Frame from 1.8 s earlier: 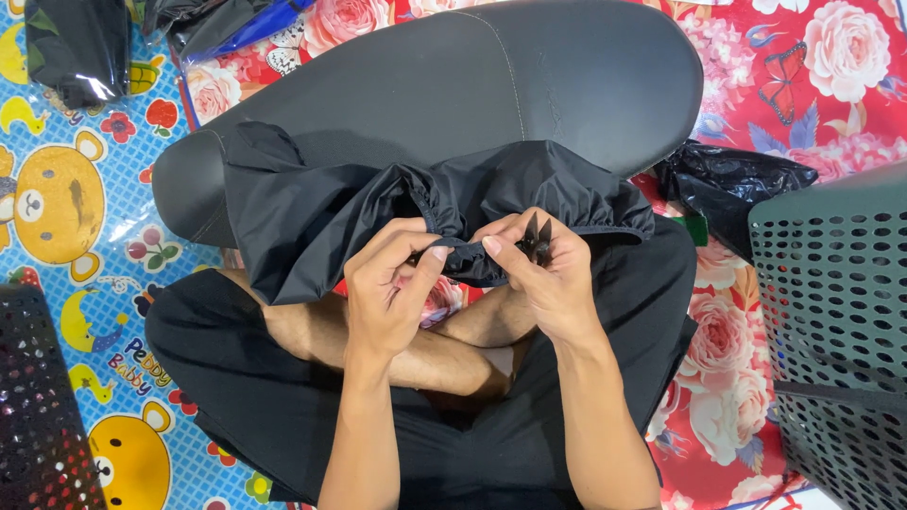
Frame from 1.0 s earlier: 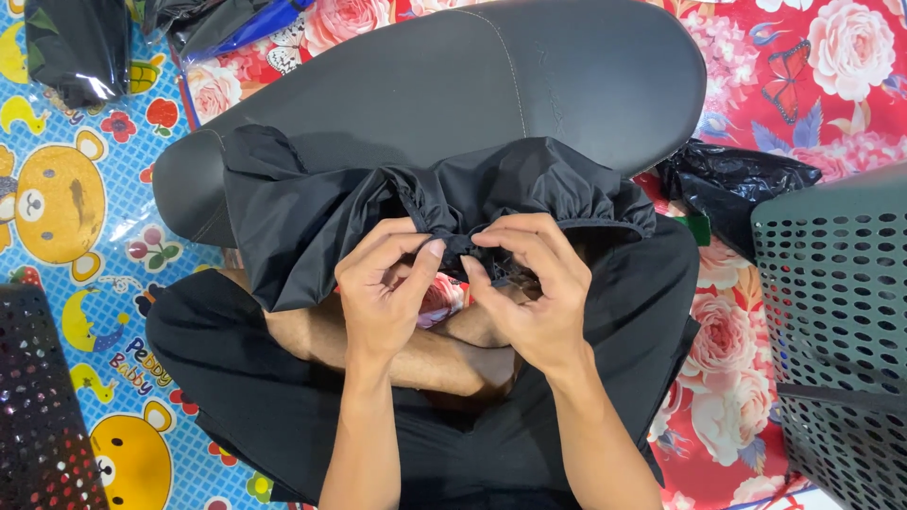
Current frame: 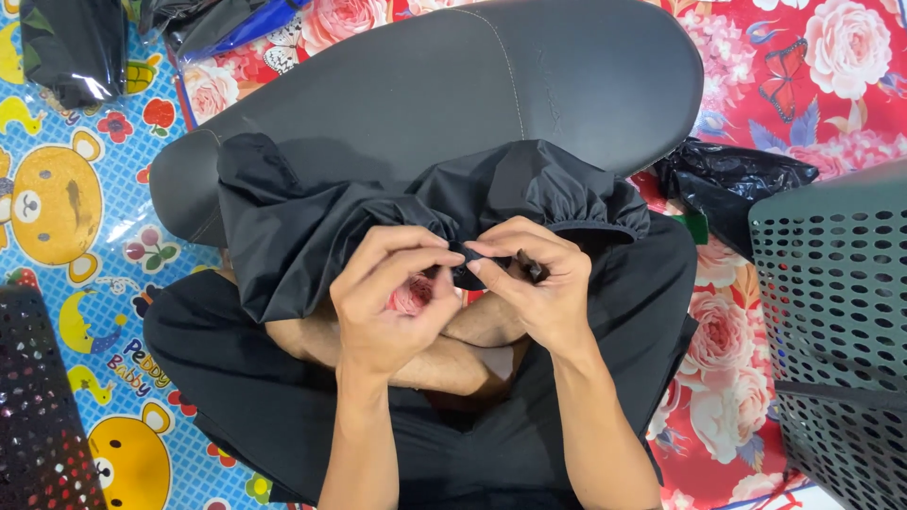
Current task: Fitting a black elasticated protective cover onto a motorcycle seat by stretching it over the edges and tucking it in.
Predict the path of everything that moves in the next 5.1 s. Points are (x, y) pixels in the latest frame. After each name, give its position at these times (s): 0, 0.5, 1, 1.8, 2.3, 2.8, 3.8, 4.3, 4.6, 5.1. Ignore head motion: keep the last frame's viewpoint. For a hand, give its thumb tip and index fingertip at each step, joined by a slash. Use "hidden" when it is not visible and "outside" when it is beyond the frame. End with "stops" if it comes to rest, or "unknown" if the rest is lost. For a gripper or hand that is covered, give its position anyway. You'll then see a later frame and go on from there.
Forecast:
small black thread snips: (530, 266) (529, 272) (529, 265) (551, 234) (552, 235) (553, 237) (555, 230) (548, 241) (542, 248) (543, 247)
left hand: (447, 263)/(460, 261) (461, 255)/(466, 263) (451, 252)/(456, 258) (490, 289)/(478, 280) (472, 245)/(470, 248) (468, 243)/(467, 249) (500, 342)/(523, 331) (473, 244)/(475, 246) stops
right hand: (473, 261)/(472, 251) (474, 254)/(476, 251) (479, 251)/(474, 242) (502, 231)/(506, 217) (497, 233)/(501, 218) (492, 236)/(502, 219) (500, 231)/(505, 215) (487, 240)/(493, 224) (484, 250)/(496, 237) (484, 248)/(490, 236)

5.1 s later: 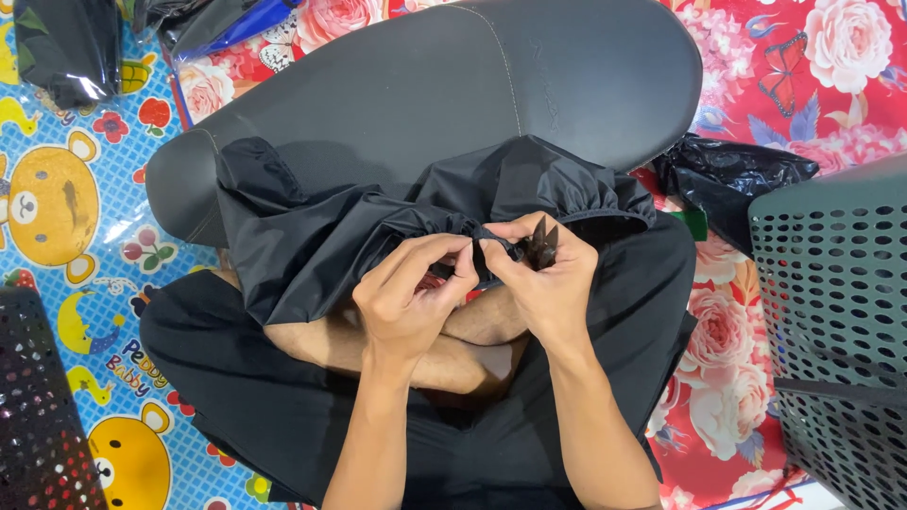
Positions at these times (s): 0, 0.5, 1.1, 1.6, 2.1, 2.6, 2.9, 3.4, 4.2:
small black thread snips: (541, 245) (541, 243) (520, 258) (480, 250) (481, 248) (481, 246) (481, 245) (547, 234) (544, 227)
left hand: (464, 241)/(467, 248) (460, 240)/(462, 247) (455, 244)/(454, 239) (458, 244)/(454, 238) (461, 245)/(457, 239) (460, 242)/(456, 238) (458, 242)/(454, 238) (463, 277)/(467, 275) (496, 247)/(450, 198)
right hand: (482, 246)/(488, 234) (488, 244)/(492, 231) (512, 260)/(486, 229) (485, 258)/(471, 255) (488, 251)/(474, 248) (489, 250)/(477, 245) (493, 254)/(479, 246) (510, 216)/(512, 209) (507, 214)/(511, 229)

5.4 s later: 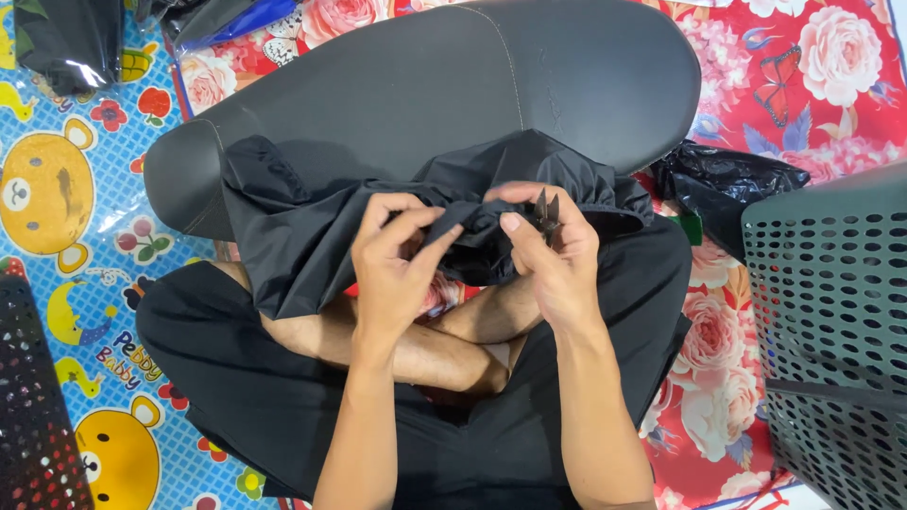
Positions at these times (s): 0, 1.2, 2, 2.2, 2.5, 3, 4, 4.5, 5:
black elasticated seat cover: (432, 201) (409, 178) (432, 172) (444, 178) (451, 188) (447, 183) (435, 183) stops
small black thread snips: (546, 220) (507, 230) (551, 228) (564, 231) (572, 232) (569, 237) (561, 242) (565, 244) (516, 289)
left hand: (454, 225)/(446, 213) (398, 217)/(397, 206) (456, 223)/(437, 211) (461, 261)/(452, 257) (453, 248)/(452, 266) (435, 233)/(442, 234) (403, 238)/(399, 269) (403, 244)/(400, 279) (407, 233)/(411, 247)
right hand: (503, 214)/(503, 194) (452, 229)/(487, 241) (475, 224)/(528, 238) (491, 218)/(540, 240) (497, 220)/(545, 242) (496, 223)/(542, 244) (496, 227)/(538, 257) (502, 226)/(542, 259) (465, 250)/(512, 298)

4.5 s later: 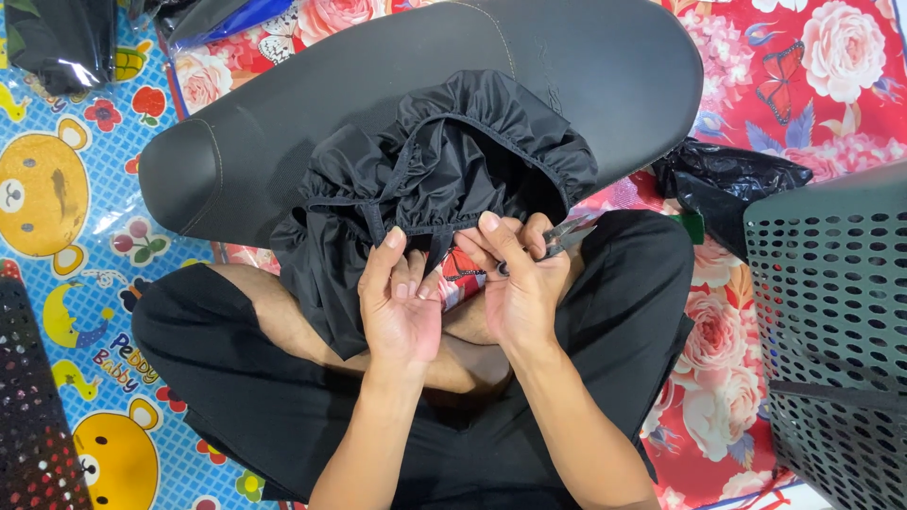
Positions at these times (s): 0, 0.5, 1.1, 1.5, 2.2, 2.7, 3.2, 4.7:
black elasticated seat cover: (428, 177) (426, 177) (424, 181) (441, 188) (446, 195) (445, 196) (445, 196) (424, 221)
small black thread snips: (558, 239) (506, 285) (511, 291) (496, 264) (529, 232) (537, 233) (541, 231) (577, 216)
left hand: (393, 239)/(390, 274) (398, 228)/(402, 242) (403, 234)/(415, 234) (383, 229)/(384, 195) (421, 263)/(409, 205) (420, 276)/(402, 211) (417, 275)/(397, 211) (344, 257)/(316, 263)
right hand: (494, 221)/(535, 255) (455, 245)/(503, 293) (459, 232)/(504, 297) (440, 246)/(487, 276) (471, 253)/(522, 253) (476, 260)/(529, 255) (478, 258)/(534, 250) (506, 206)/(557, 238)

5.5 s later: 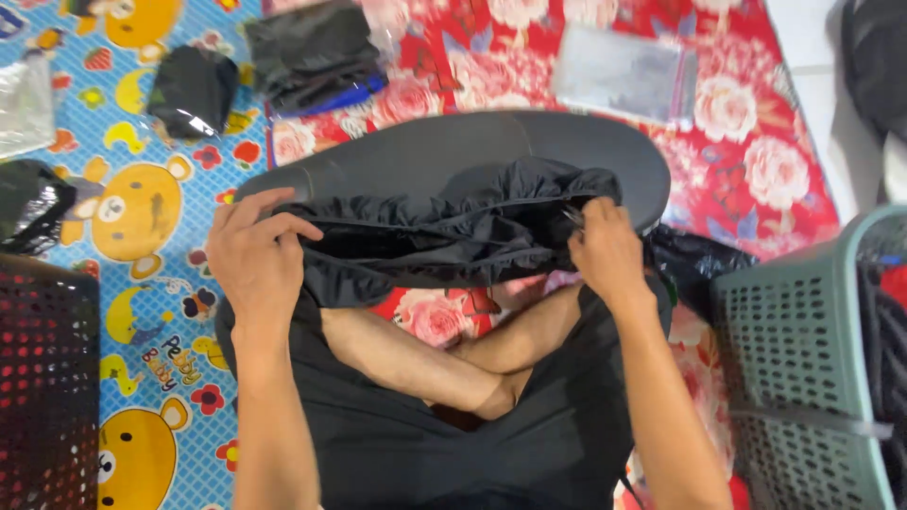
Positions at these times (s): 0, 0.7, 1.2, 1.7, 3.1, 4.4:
black elasticated seat cover: (446, 241) (481, 195) (465, 219) (458, 214) (472, 211) (489, 200)
small black thread snips: (574, 220) hidden hidden (527, 173) (567, 157) (464, 313)
left hand: (288, 234)/(314, 234) (205, 234)/(198, 180) (253, 232)/(279, 195) (268, 231)/(270, 195) (272, 241)/(271, 205) (274, 228)/(294, 228)
right hand: (579, 238)/(588, 222) (723, 190)/(767, 119) (688, 167)/(695, 172) (491, 188)/(517, 196) (529, 175)/(572, 182) (447, 273)/(455, 304)

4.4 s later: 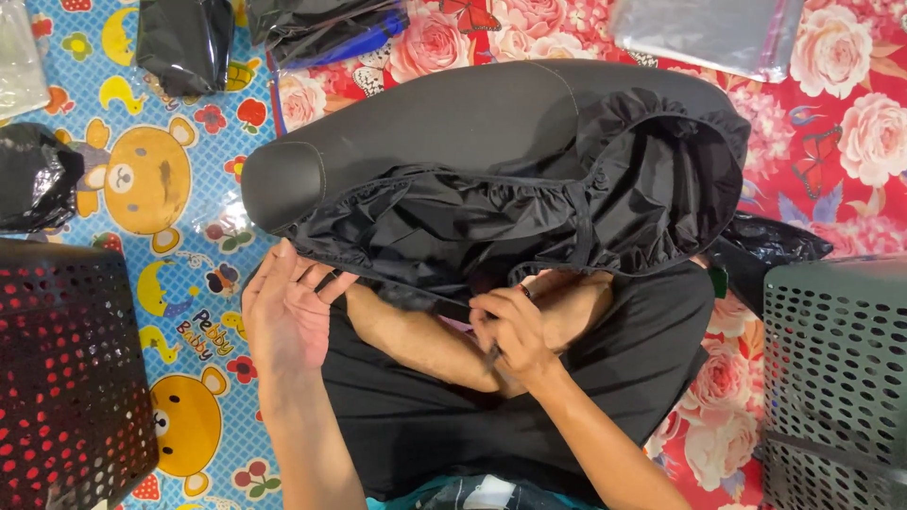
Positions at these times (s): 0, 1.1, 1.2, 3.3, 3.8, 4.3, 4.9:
black elasticated seat cover: (524, 215) (510, 246) (510, 247) hidden (318, 333) (339, 344) (439, 356)
small black thread snips: (493, 347) (533, 384) (535, 377) (724, 304) hidden hidden hidden
left hand: (280, 252)/(301, 249) (246, 263)/(262, 245) (247, 260)/(261, 252) unknown
right hand: (475, 301)/(483, 336) (531, 336)/(541, 354) (511, 333)/(540, 357) (708, 296)/(724, 293) (722, 304)/(731, 297) (491, 228)/(477, 198) (581, 239)/(542, 221)

